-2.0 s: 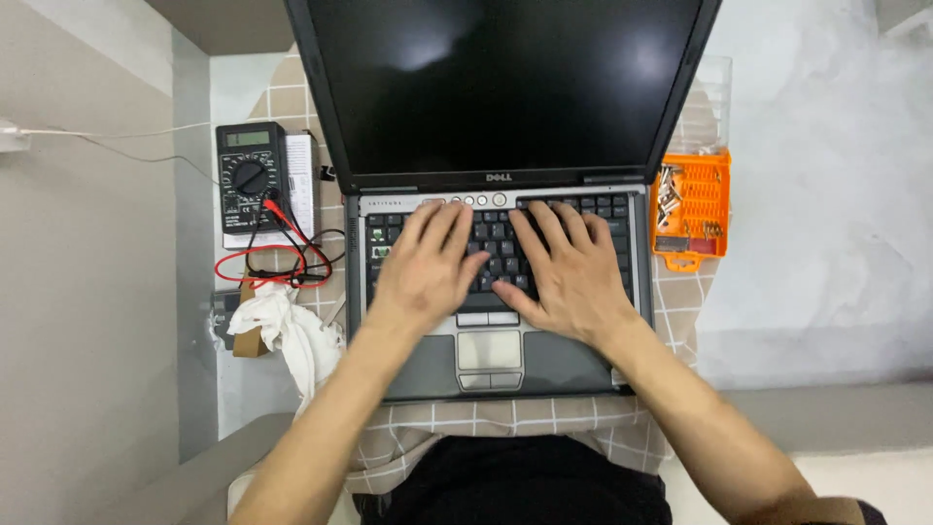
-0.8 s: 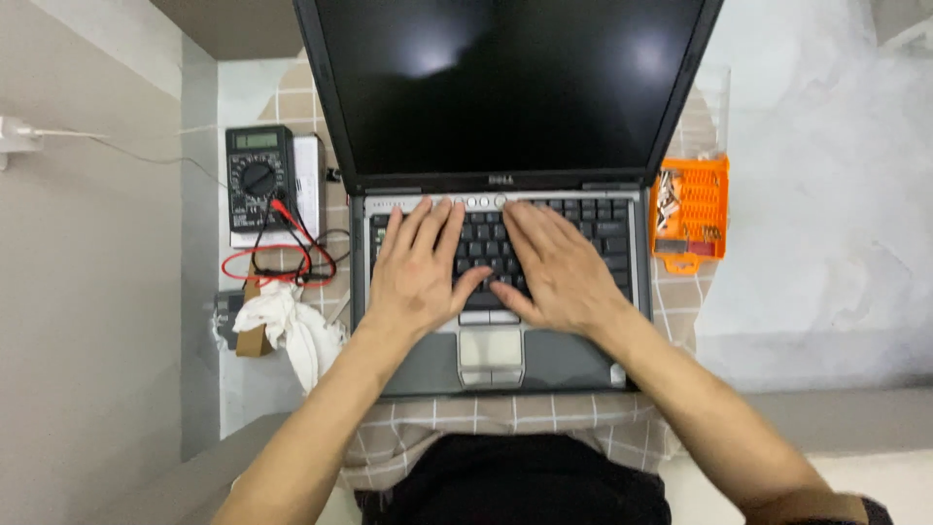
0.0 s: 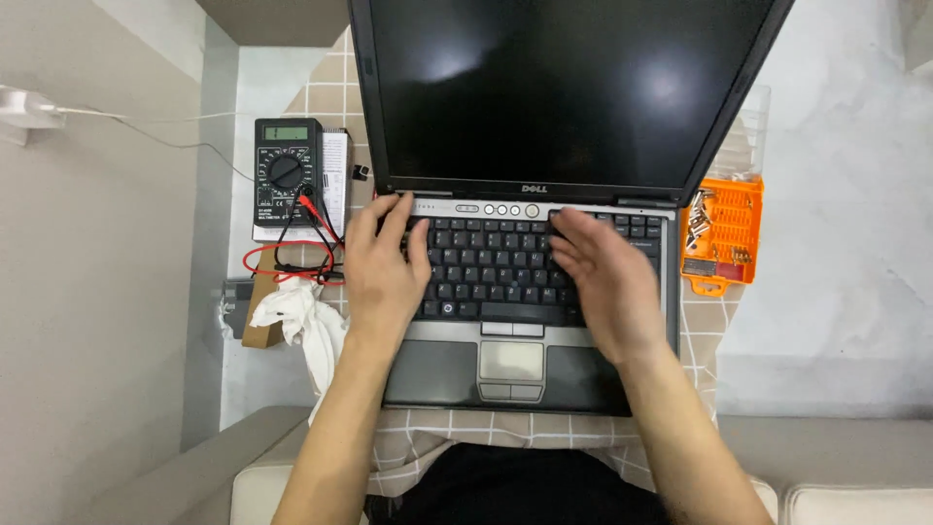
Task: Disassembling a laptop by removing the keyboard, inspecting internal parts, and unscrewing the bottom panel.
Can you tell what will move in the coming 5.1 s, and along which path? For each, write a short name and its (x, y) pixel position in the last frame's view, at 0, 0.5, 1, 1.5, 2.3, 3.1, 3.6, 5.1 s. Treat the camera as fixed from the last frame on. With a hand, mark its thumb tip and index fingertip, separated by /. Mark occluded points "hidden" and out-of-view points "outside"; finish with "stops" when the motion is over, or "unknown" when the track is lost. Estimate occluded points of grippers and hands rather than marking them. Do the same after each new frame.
left hand: (420, 221)/(409, 197) (427, 223)/(405, 202) (418, 226)/(402, 202) (411, 220)/(400, 200) (397, 207)/(374, 187) (400, 197)/(399, 182) (399, 195)/(403, 182) (393, 191)/(400, 168)
right hand: (600, 228)/(566, 209) (621, 212)/(624, 175) (658, 223)/(674, 217) (675, 196)/(700, 186) (619, 202)/(644, 191) (556, 199)/(608, 178) (557, 199)/(581, 186) (550, 214)/(579, 203)

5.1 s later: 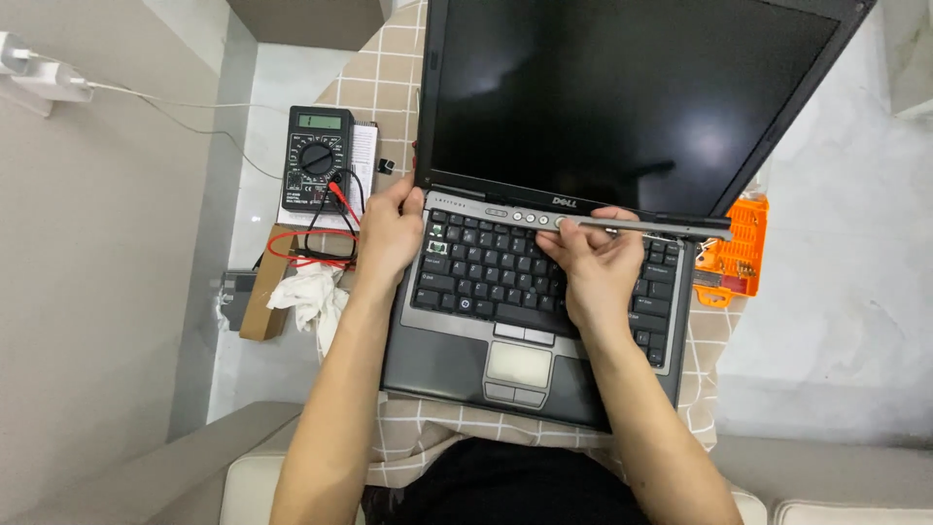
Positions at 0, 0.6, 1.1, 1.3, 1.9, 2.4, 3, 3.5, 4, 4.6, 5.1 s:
silver hinge cover strip with buttons: (569, 223) (559, 234) (558, 232) (559, 232) (557, 234) (559, 228) (559, 229) (560, 228) (557, 228) (552, 225) (548, 223)
black multimeter with leads: (316, 159) (316, 159) (316, 159) (316, 159) (304, 152) stops
left hand: (419, 190)/(426, 169) (441, 204)/(428, 187) (430, 207)/(408, 182) (427, 207)/(409, 181) (446, 124)/(432, 130) (440, 121)/(429, 135) (427, 126)/(421, 143) (424, 130)/(417, 148) (410, 55)/(427, 91) (368, 119)/(403, 148) (380, 106)/(394, 144)
right hand: (569, 222)/(597, 214) (628, 296)/(629, 296) (555, 237)/(562, 227) (553, 239)/(572, 218) (551, 243)/(562, 228) (555, 237)/(569, 222) (535, 240)/(545, 220) (535, 238)/(546, 220) (531, 241)/(544, 221) (527, 237)/(542, 222) (526, 232)/(534, 209)

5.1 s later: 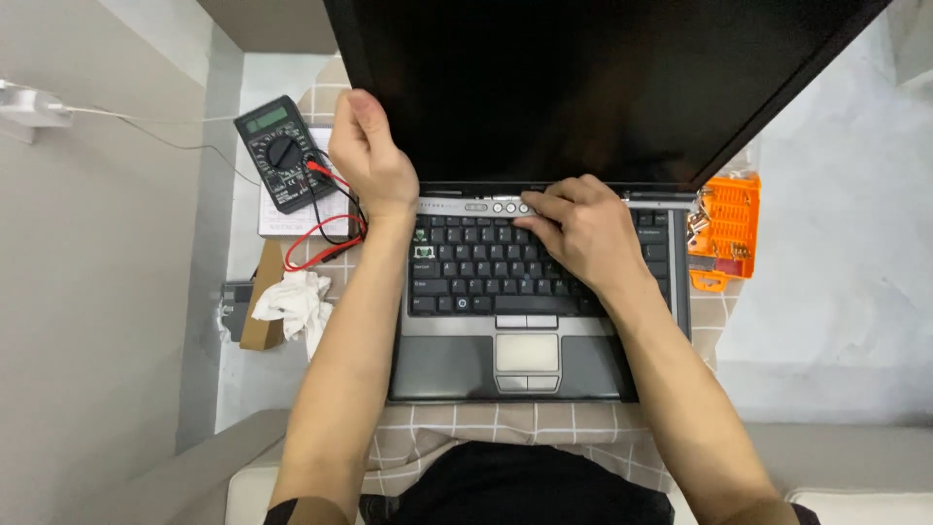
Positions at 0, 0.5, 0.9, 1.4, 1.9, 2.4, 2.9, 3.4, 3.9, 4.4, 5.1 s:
silver hinge cover strip with buttons: (539, 209) (538, 207) (537, 205) (539, 205) (547, 207) (546, 203) (545, 210) (547, 211) (550, 203) (592, 171) (581, 161)
left hand: (356, 99)/(375, 137) (375, 153)/(371, 136) (449, 207)/(344, 126) (435, 218)/(405, 187) (399, 214)/(379, 178) (402, 150)/(395, 143) (375, 105)/(379, 158) (392, 74)/(391, 139) (394, 79)/(394, 112) (395, 87)/(406, 127) (399, 145)/(420, 139)
right hand: (517, 219)/(524, 195) (525, 216)/(535, 192) (540, 219)/(538, 223) (558, 224)/(574, 213) (574, 206)/(558, 216) (547, 190)/(557, 203) (536, 204)/(572, 212) (536, 206)/(557, 216) (535, 199)/(571, 206) (579, 168)/(613, 172) (576, 165)/(603, 160)

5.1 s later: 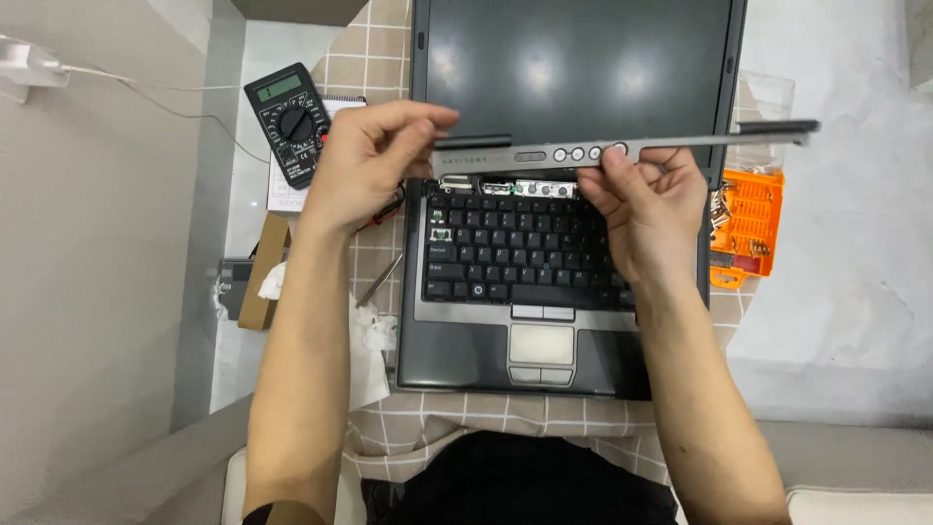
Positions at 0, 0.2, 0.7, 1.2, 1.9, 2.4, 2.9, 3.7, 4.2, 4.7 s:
silver hinge cover strip with buttons: (618, 150) (600, 146) (588, 169) (569, 160) (567, 182) (558, 185) (558, 184) (563, 181) (569, 188) (571, 189)
left hand: (433, 123)/(454, 119) (438, 136)/(442, 113) (386, 128)/(400, 119) (401, 175)/(412, 160) (422, 181)/(414, 157) (425, 174)/(417, 157) (427, 183)/(411, 145) (455, 66)/(419, 73) (551, 241)/(541, 192) (601, 247)/(585, 190)
right hand: (613, 154)/(641, 150) (596, 147)/(616, 150) (528, 158)/(549, 165) (505, 156)/(523, 157) (564, 153)/(559, 153) (469, 235)/(465, 185) (489, 261)/(515, 201) (506, 272)/(528, 193) (588, 250)/(606, 196) (626, 250)/(643, 196)

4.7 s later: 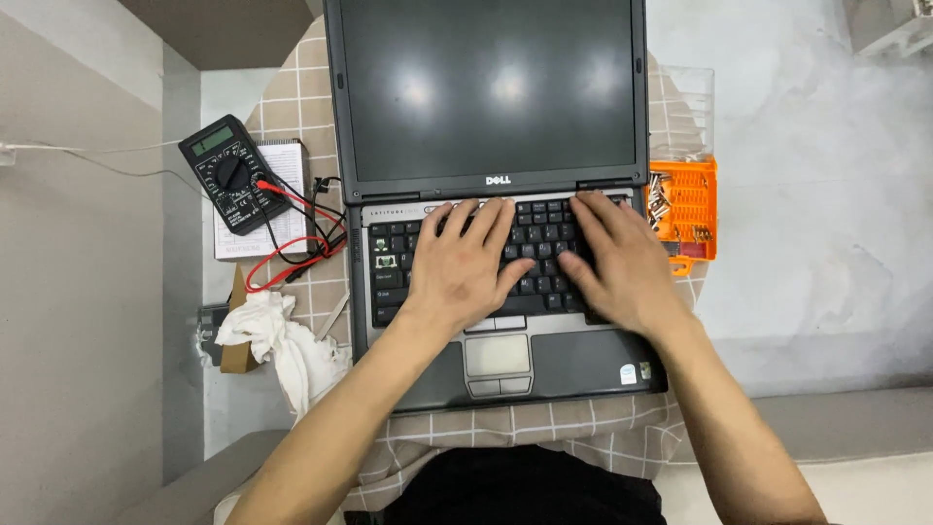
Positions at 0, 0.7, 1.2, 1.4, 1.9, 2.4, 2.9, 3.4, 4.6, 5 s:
left hand: (534, 258)/(511, 203) (538, 254)/(513, 204) (616, 257)/(597, 197) (616, 255)/(595, 196) (630, 245)/(610, 192) (642, 248)/(623, 197) (644, 253)/(605, 193) (616, 176)/(608, 188) (578, 170)/(594, 186) (573, 186)/(603, 195)
right hand: (562, 256)/(571, 202) (619, 198)/(636, 168) (620, 198)/(621, 156) (632, 200)/(629, 162) (627, 190)/(623, 168) (626, 196)/(625, 178) (620, 190)/(623, 174) (622, 184)/(625, 171) (659, 61)/(618, 98) (672, 82)/(659, 119)

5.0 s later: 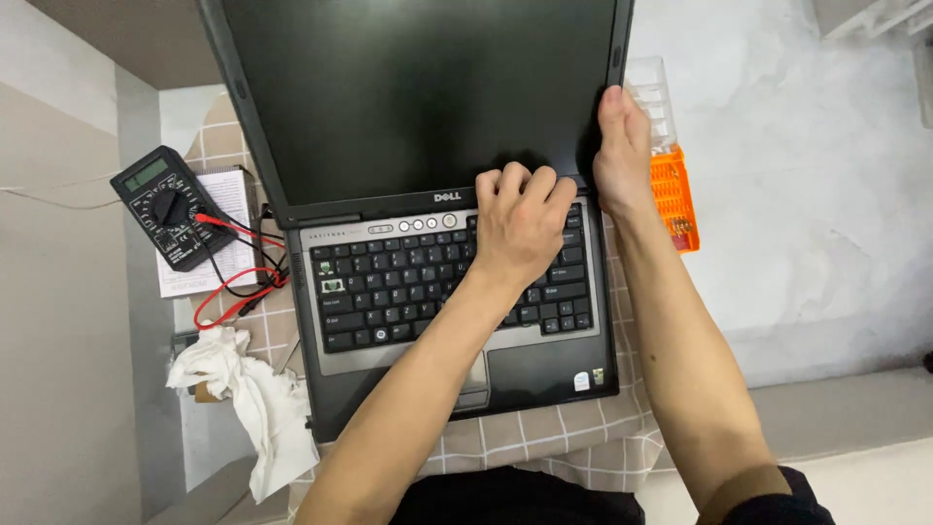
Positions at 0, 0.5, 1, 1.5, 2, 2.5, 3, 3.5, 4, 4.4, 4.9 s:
left hand: (521, 201)/(552, 209) (543, 188)/(559, 203) (520, 243)/(509, 213) (529, 291)/(504, 226) (418, 289)/(404, 238) (316, 227)/(269, 169) (315, 222)/(252, 163) (353, 240)/(271, 175) (346, 234)/(222, 178) (411, 288)/(368, 233) (392, 296)/(331, 239)
right hand: (614, 88)/(606, 126) (654, 120)/(611, 133) (549, 172)/(608, 97) (561, 209)/(599, 103) (576, 197)/(612, 118) (565, 200)/(606, 118) (566, 197)/(623, 119) (555, 205)/(575, 174) (415, 308)/(422, 247) (398, 312)/(414, 235) (420, 309)/(437, 234)

